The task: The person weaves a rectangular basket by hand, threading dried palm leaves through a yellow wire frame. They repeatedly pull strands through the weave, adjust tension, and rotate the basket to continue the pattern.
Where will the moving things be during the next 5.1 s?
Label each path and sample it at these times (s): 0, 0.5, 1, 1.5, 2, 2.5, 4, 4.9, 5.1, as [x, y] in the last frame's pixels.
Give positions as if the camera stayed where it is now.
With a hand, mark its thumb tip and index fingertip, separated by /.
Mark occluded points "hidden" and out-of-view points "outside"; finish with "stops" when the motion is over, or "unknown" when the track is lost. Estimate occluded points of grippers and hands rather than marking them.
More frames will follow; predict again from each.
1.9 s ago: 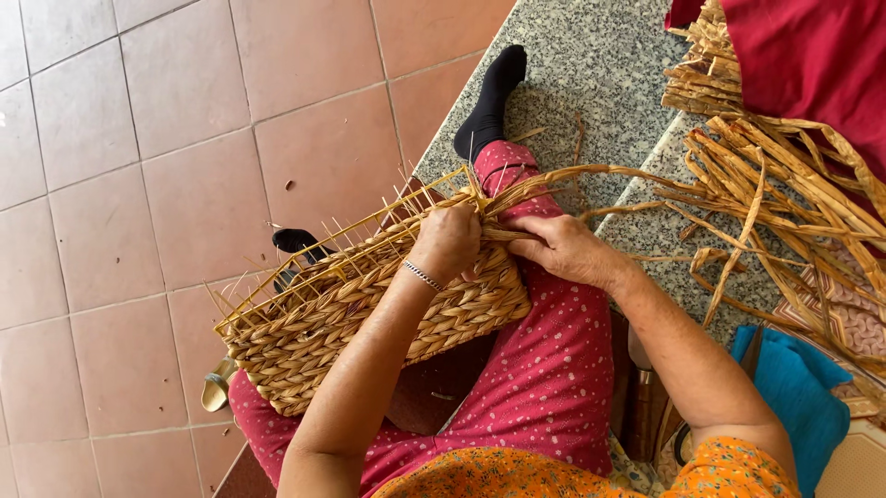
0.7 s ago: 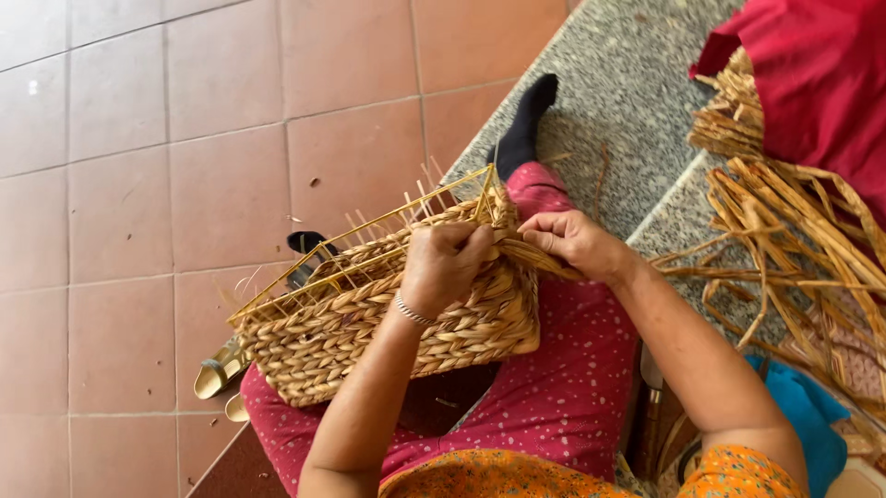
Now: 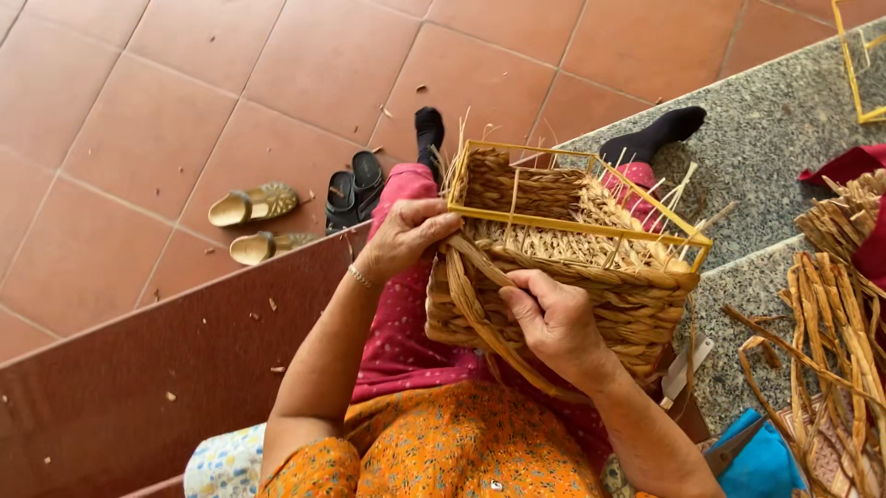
dried palm weaving strands: [487, 304] [491, 301] [499, 327] [475, 353] [473, 356] [470, 350] [572, 311] [523, 250] [520, 231]
left hand: [452, 221]/[459, 230] [464, 240]/[457, 221] [480, 295]/[492, 271] [471, 276]/[490, 265] [482, 303]/[506, 284] [493, 264]/[487, 255] [510, 229]/[513, 220] [515, 246]/[527, 240] [506, 187]/[523, 198]
right hand: [505, 295]/[506, 283] [536, 271]/[548, 265] [543, 270]/[555, 263] [543, 273]/[554, 267] [542, 273]/[555, 267] [539, 285]/[560, 289] [643, 365]/[644, 341] [525, 294]/[517, 279] [513, 300]/[514, 287]

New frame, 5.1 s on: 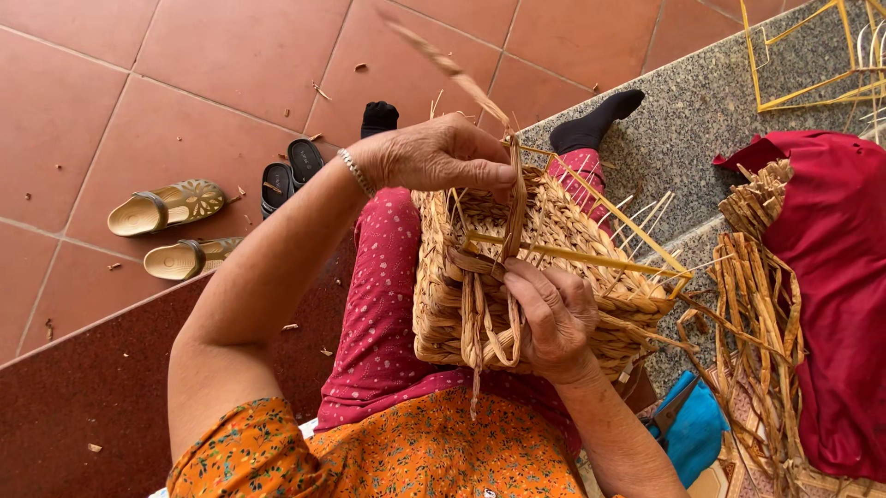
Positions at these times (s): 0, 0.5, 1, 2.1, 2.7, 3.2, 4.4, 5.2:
dried palm weaving strands: [515, 221] [509, 235] [482, 270] [496, 233] [556, 209] [545, 229] [546, 249] [548, 296]
left hand: [504, 177]/[514, 188] [496, 268]/[514, 267] [492, 193]/[484, 204] [499, 180]/[469, 179] [509, 249]/[538, 245] [502, 270]/[495, 272] [536, 261]/[496, 261] [564, 276]/[560, 273]
right hand: [506, 291]/[511, 278] [491, 311]/[515, 290] [484, 312]/[482, 304] [501, 306]/[510, 302] [500, 298]/[509, 270] [510, 281]/[525, 288] [498, 305]/[495, 280] [577, 318]/[592, 303]

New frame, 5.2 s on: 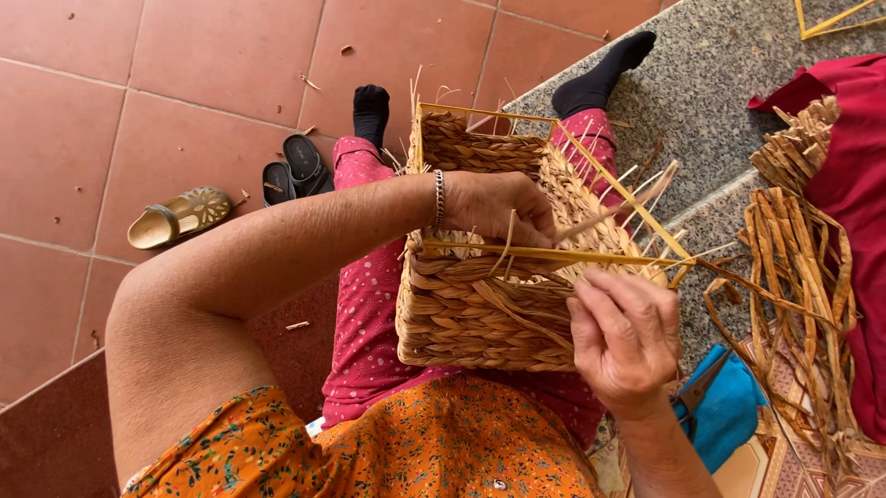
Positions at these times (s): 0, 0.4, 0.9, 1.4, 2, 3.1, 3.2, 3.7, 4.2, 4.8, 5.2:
woven basket with yellow wire frame: [526, 249] [522, 245] [518, 236] [521, 235] [513, 236] [538, 233] [547, 226] [538, 224] [539, 217] [539, 235] [534, 242]
dried palm weaving strands: [533, 277] [518, 296] [520, 306] [527, 306] [529, 309] [555, 346] [526, 343] [453, 272] [449, 251] [487, 271] [482, 281]
left hand: [547, 254]/[546, 250] [556, 185]/[544, 240] [535, 131]/[559, 173] [500, 237]/[499, 212] [497, 219]/[482, 210] [518, 257]/[525, 228] [512, 264]/[516, 231] [479, 232]/[488, 221] [470, 245]/[483, 242] [460, 148]/[476, 136] [544, 249]/[563, 245]
right hand: [559, 301]/[572, 284] [528, 295]/[541, 257] [523, 273]/[540, 262] [517, 269]/[526, 245] [534, 268]/[551, 262] outside [598, 419]/[602, 419] [545, 254]/[547, 234] [549, 224]/[587, 223] [531, 231]/[556, 196] [520, 236]/[559, 177]

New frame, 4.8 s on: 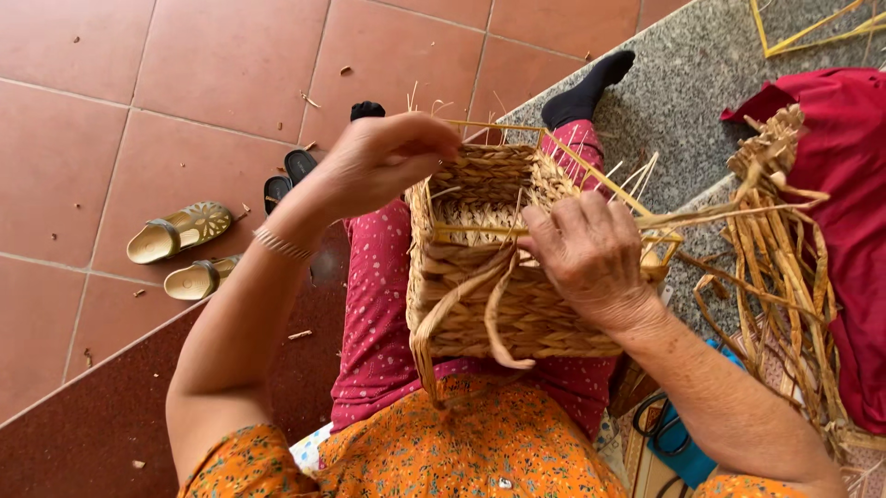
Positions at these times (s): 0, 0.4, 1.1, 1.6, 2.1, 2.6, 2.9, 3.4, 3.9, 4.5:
woven basket with yellow wire frame: [526, 246] [522, 253] [527, 238] [523, 251] [524, 258] [517, 268] [523, 268] [522, 270] [528, 257] [516, 245]
dried palm weaving strands: [478, 284] [474, 294] [478, 278] [477, 270] [473, 287] [472, 294] [472, 293] [468, 295] [451, 283] [456, 288]
left hand: [445, 168]/[460, 156] [532, 260]/[549, 255] [475, 149]/[466, 149] [474, 122]/[460, 92] [452, 228]/[446, 224] [450, 274]/[440, 259] [443, 268]/[439, 251] [494, 262]/[482, 254] [354, 333]/[347, 337] [412, 319]/[436, 253]
right hand: [518, 243]/[539, 209] [508, 249]/[540, 191] [501, 288]/[500, 243] [518, 299]/[507, 244] [514, 305]/[500, 247] [510, 312]/[498, 252] [510, 309]/[497, 249] [498, 309]/[492, 264] [500, 299]/[495, 245] [515, 274]/[509, 248]

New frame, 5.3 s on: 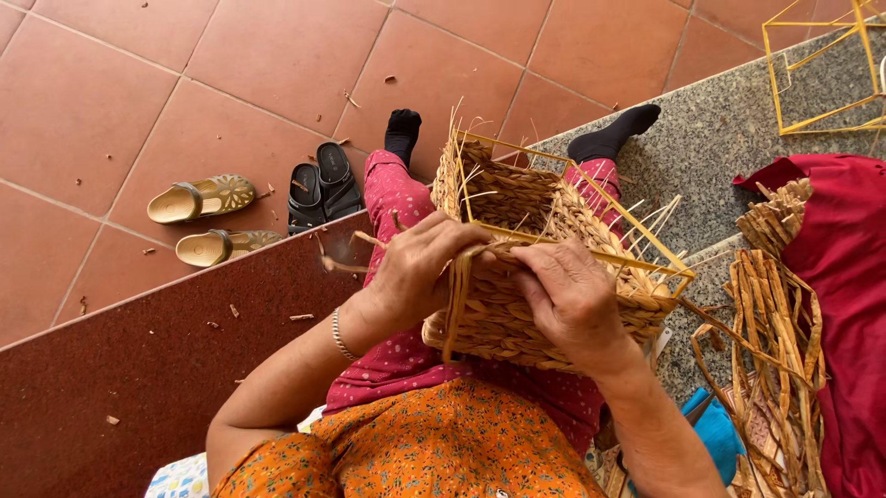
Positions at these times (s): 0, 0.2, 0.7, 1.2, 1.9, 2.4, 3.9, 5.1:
woven basket with yellow wire frame: [551, 260] [547, 261] [551, 258] [543, 257] [544, 247] [539, 244] [551, 256] [539, 253]
dried palm weaving strands: [464, 270] [534, 296] [498, 267] [461, 257] [458, 252] [425, 244] [498, 233] [452, 235]
left hand: [490, 266]/[493, 231] [482, 248]/[494, 207] [497, 306]/[514, 277] [456, 243]/[449, 210] [414, 239]/[407, 229] [415, 298]/[428, 256] [473, 238]/[487, 238] [412, 214]/[414, 216]
right hand: [521, 277]/[520, 249] [525, 263]/[526, 247] [516, 249]/[517, 236] [509, 258]/[502, 242] [510, 227]/[530, 209] [483, 276]/[474, 249] [474, 298]/[495, 289] [526, 283]/[571, 239]

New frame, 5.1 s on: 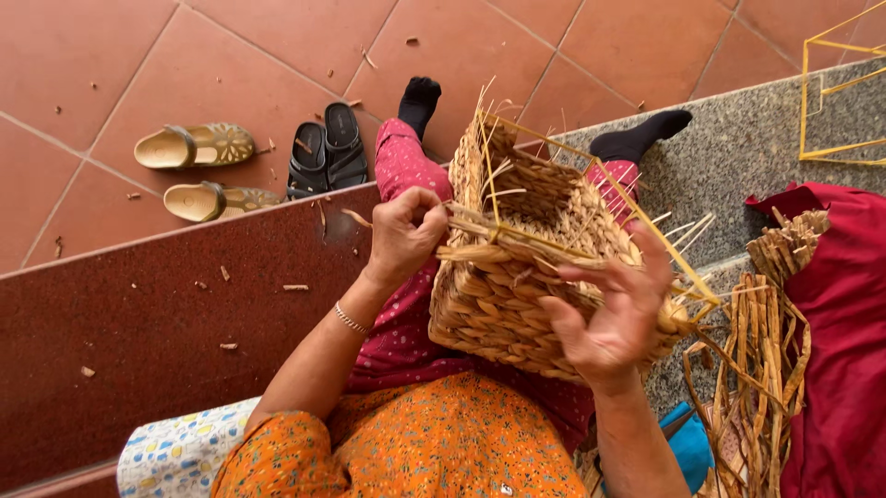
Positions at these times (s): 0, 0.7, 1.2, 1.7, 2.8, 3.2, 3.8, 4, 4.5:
woven basket with yellow wire frame: [554, 260] [561, 262] [563, 267] [560, 268] [522, 290] [501, 292] [501, 292] [580, 307] [566, 296]
dried palm weaving strands: [478, 232] [455, 206] [413, 197] [475, 254] [425, 232] [401, 237] [401, 237] [501, 252] [448, 262]
single brown dried palm strip: hidden hidden hidden hidden [859, 448] [756, 437] [763, 428] [810, 426] [429, 332]
left hand: [439, 205]/[442, 208] [387, 156]/[402, 165] [257, 142]/[199, 109] [491, 259]/[460, 227] [362, 194]/[362, 191] [365, 172]/[367, 169] [408, 190]/[417, 188] [508, 266]/[527, 258] [355, 282]/[386, 275]
right hand: [556, 295]/[611, 258] [616, 298]/[629, 287] [522, 271]/[526, 227] [522, 252]/[514, 233] [749, 393]/[749, 382] [749, 405]/[762, 399] [730, 401]/[742, 405] [760, 407]/[780, 411] [493, 378]/[504, 356]

